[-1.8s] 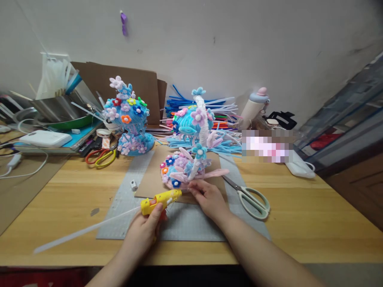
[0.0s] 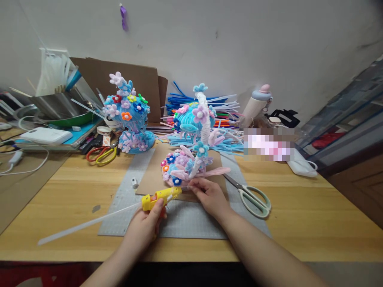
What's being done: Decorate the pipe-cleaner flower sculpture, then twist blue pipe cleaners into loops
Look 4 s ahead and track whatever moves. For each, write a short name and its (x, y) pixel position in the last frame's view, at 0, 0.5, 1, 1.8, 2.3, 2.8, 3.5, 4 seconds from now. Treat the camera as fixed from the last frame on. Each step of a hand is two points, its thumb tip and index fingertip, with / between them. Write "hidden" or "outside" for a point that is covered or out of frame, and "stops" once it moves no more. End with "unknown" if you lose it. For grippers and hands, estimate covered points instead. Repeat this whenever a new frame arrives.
yellow hot glue gun: (159, 199) (157, 198) (161, 201) (101, 190) (71, 184) (66, 185) stops

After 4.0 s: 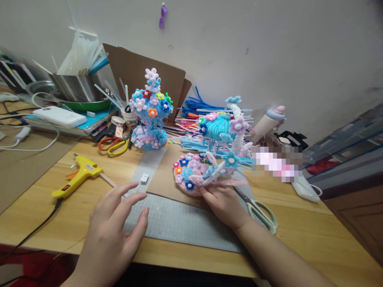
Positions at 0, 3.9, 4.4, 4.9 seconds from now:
left hand: (144, 211)/(146, 196) (191, 205)/(202, 190) stops

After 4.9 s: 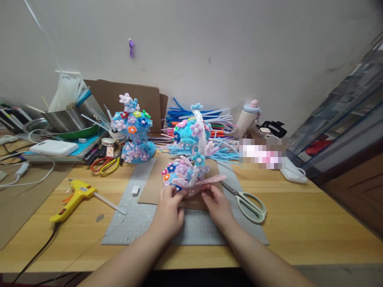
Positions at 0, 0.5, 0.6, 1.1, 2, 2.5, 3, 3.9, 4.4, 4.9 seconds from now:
right hand: (203, 193)/(201, 191) (202, 193)/(201, 191) (203, 193)/(201, 192) (202, 194)/(200, 192) (202, 194)/(200, 193) (202, 195)/(199, 192) (202, 195)/(200, 192) (198, 200)/(193, 192) stops

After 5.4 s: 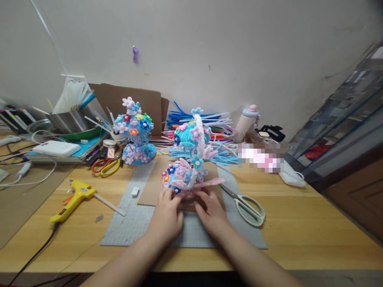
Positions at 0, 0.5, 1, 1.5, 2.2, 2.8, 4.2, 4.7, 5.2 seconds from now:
scissors with pale green handles: (243, 204) (243, 204) (243, 204) (243, 204) (243, 204) (243, 204) (279, 198) (281, 202) (281, 202)
right hand: (197, 203)/(192, 193) (195, 205)/(188, 194) (194, 205)/(188, 193) (198, 203)/(190, 196) (199, 202)/(193, 199) (198, 202)/(193, 200) (242, 201)/(238, 195) (204, 196)/(198, 195) (204, 198)/(197, 196)

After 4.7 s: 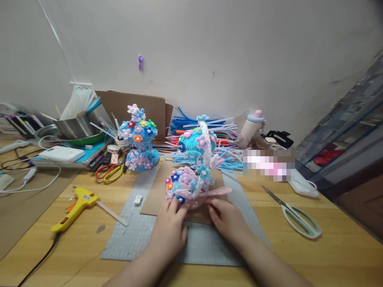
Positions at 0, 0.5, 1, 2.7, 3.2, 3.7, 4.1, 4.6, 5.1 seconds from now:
pipe-cleaner flower sculpture with pink base and white stem: (192, 164) (192, 164) (192, 165) (193, 165) (191, 165) (188, 168) (184, 172) (187, 172) (188, 181)
left hand: (177, 224)/(190, 204) (176, 225)/(190, 204) (176, 226)/(191, 206) (169, 213)/(172, 195) unknown
right hand: (209, 206)/(203, 204) (209, 208)/(203, 206) (208, 210)/(202, 207) (210, 209)/(205, 203) (222, 202)/(208, 197) (225, 178)/(219, 179) (225, 172)/(218, 170) (222, 198)/(214, 193) (218, 174)/(211, 172)

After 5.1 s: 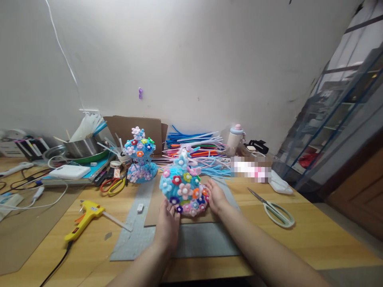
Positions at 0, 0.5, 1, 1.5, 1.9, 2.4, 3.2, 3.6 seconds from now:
pipe-cleaner flower sculpture with pink base and white stem: (183, 185) (188, 179) (191, 181) (187, 180) (195, 178) (199, 179) (205, 179) (202, 180)
left hand: (166, 199)/(171, 193) (155, 166)/(151, 156) (169, 156)/(170, 152) (171, 174)/(169, 170) (183, 189)/(183, 186) (190, 194)/(189, 188) stops
right hand: (209, 179)/(203, 178) (218, 178)/(216, 177) (204, 155)/(204, 154) (185, 151)/(179, 152) (201, 149)/(197, 150) (211, 150)/(208, 150) (228, 159)/(226, 160) (216, 155)/(212, 154)

